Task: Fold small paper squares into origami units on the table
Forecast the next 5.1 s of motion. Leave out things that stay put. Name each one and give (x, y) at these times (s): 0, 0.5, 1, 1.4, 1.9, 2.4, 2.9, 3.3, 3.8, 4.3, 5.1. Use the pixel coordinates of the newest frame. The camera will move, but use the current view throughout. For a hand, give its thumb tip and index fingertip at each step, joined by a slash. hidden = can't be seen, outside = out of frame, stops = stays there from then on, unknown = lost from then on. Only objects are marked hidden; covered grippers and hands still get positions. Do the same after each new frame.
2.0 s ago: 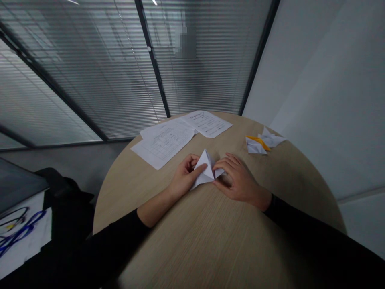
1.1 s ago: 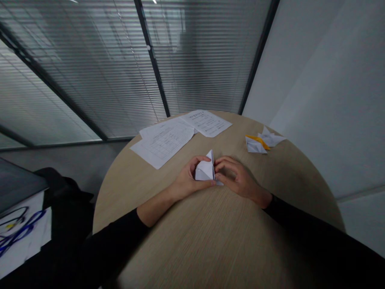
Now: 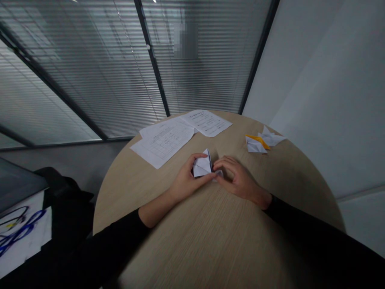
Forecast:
large creased white origami paper: (204, 166) (208, 164) (208, 163) (209, 180) (206, 183) (215, 180) (217, 174) (219, 172) (220, 173) (211, 167) (216, 172)
left hand: (216, 176)/(207, 158) (213, 173)/(204, 155) (202, 161)/(196, 156) (207, 167)/(199, 164) (209, 171)/(200, 169) (200, 168)/(203, 167) (201, 157)/(200, 166) (200, 161)/(197, 161) (209, 168)/(206, 170) (203, 160)/(201, 161) (212, 169)/(207, 161)
right hand: (214, 175)/(214, 173) (220, 166)/(220, 167) (220, 170)/(222, 169) (219, 173)/(214, 164) (210, 178)/(213, 177) (216, 169)/(217, 168) (220, 164)/(223, 167) (222, 162)/(226, 167) (220, 170)/(222, 172) (220, 181)/(214, 188) (221, 188)/(217, 200)

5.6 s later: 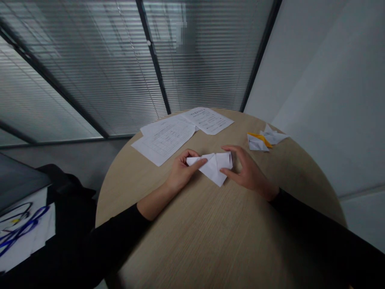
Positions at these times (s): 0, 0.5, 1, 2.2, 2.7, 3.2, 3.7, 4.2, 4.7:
large creased white origami paper: (214, 166) (212, 173) (227, 168) (217, 168) (217, 165) (212, 161) (213, 169) (205, 164) (215, 175)
left hand: (207, 159)/(199, 161) (208, 163)/(204, 166) (210, 181)/(213, 165) (216, 184)/(214, 163) (217, 177)/(215, 167) (213, 166)/(211, 159) (209, 165)/(218, 165) (203, 159)/(206, 167) (214, 167)/(210, 180)
right hand: (221, 169)/(223, 151) (219, 176)/(221, 169) (230, 171)/(233, 171) (230, 160)/(223, 153) (227, 157)/(224, 152) unknown

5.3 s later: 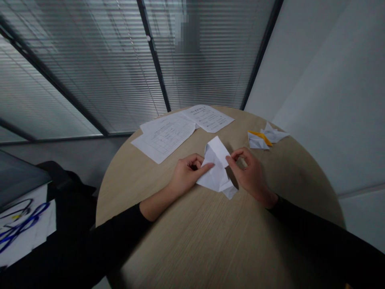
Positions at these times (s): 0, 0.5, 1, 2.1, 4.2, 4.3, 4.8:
large creased white origami paper: (217, 169) (216, 167) (218, 174) (216, 180) (210, 172) (210, 172) (215, 157)
left hand: (214, 165)/(204, 169) (210, 161)/(207, 154) (214, 164)/(213, 160) (217, 169)/(216, 164) (203, 156)/(211, 163) (203, 156)/(211, 163) (199, 153)/(203, 161)
right hand: (228, 157)/(232, 161) (228, 157)/(233, 159) (228, 159)/(233, 160) (227, 164)/(233, 165) (218, 169)/(220, 163) (218, 169)/(221, 164) (232, 153)/(239, 154)

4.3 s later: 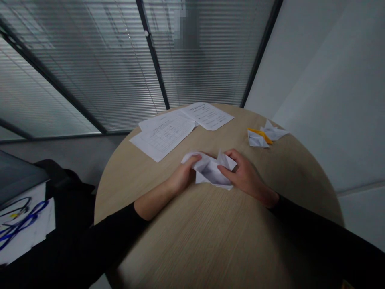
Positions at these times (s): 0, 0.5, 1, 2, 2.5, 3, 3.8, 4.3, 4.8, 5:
large creased white origami paper: (210, 170) (214, 155) (215, 155) (150, 185) (141, 197) (125, 206) (133, 211) (141, 207) stops
left hand: (203, 154)/(210, 161) (199, 151)/(202, 159) (185, 142)/(187, 143) (149, 204)/(149, 199) (155, 222)/(168, 197) (152, 200)/(158, 192) (156, 199)/(159, 188) (156, 200)/(161, 188) (154, 199)/(158, 185) (159, 201)/(159, 176)
right hand: (218, 167)/(221, 162) (231, 151)/(238, 152) (237, 144)/(238, 141) (153, 147)/(160, 146) (168, 158)/(168, 156) (148, 164)/(152, 166) (155, 181)/(153, 178) (163, 172)/(164, 166) (163, 152)/(169, 154) (162, 146)/(162, 147)

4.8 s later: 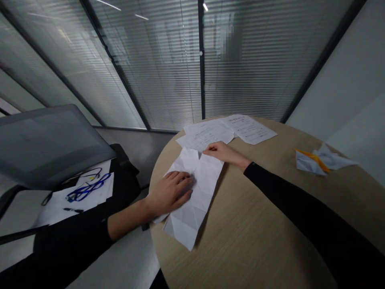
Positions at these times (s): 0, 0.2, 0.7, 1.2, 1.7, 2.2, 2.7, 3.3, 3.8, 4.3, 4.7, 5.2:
large creased white origami paper: (192, 194) (192, 195) (184, 184) (185, 178) (211, 170) stops
small white folded origami piece: (309, 164) (309, 164) (309, 164) (304, 162) (300, 160) (263, 168) (260, 170) (254, 163) (257, 163) (252, 166) (254, 163) (258, 164)
left hand: (190, 193)/(194, 182) (194, 196)/(196, 173) (187, 186)/(188, 164) (187, 175)/(187, 155) (243, 168)/(245, 160) (257, 165)/(254, 165) (258, 173)/(255, 171) (259, 165)/(250, 170) (260, 171)/(250, 161) (249, 169)/(249, 159) (245, 166)/(251, 156) (253, 168)/(250, 164)
right hand: (201, 153)/(205, 156) (202, 148)/(202, 148) (192, 172)/(191, 156) (276, 162)/(275, 151) (304, 170)/(302, 167) (268, 176)/(268, 176) (264, 172)/(263, 169) (257, 171)/(255, 164) (254, 170)/(258, 168) (253, 174)/(254, 168) (259, 170)/(257, 165) (261, 168)/(262, 160)

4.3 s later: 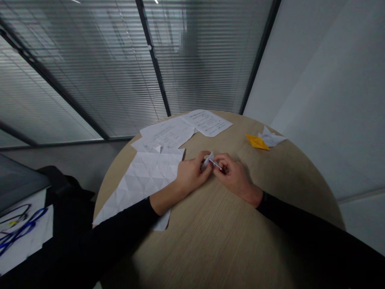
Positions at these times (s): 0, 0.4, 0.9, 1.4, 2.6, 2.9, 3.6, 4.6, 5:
small white folded origami piece: (211, 161) (212, 157) (215, 158) (214, 159) (219, 163) (225, 164) (226, 163) (214, 157) (215, 153)
left hand: (210, 164)/(209, 155) (205, 162)/(210, 151) (212, 162)/(210, 159) (212, 164)/(212, 155) (215, 166)/(215, 153) (219, 174)/(218, 170) (220, 175)/(219, 172) (195, 147)/(193, 150) (192, 144)/(188, 146)
right hand: (214, 168)/(213, 163) (218, 164)/(216, 159) (219, 161)/(219, 153) (219, 158)/(220, 160) (223, 157)/(227, 158) (229, 152)/(233, 154) (229, 152)/(234, 152) (227, 154)/(233, 144) (230, 153)/(235, 148)

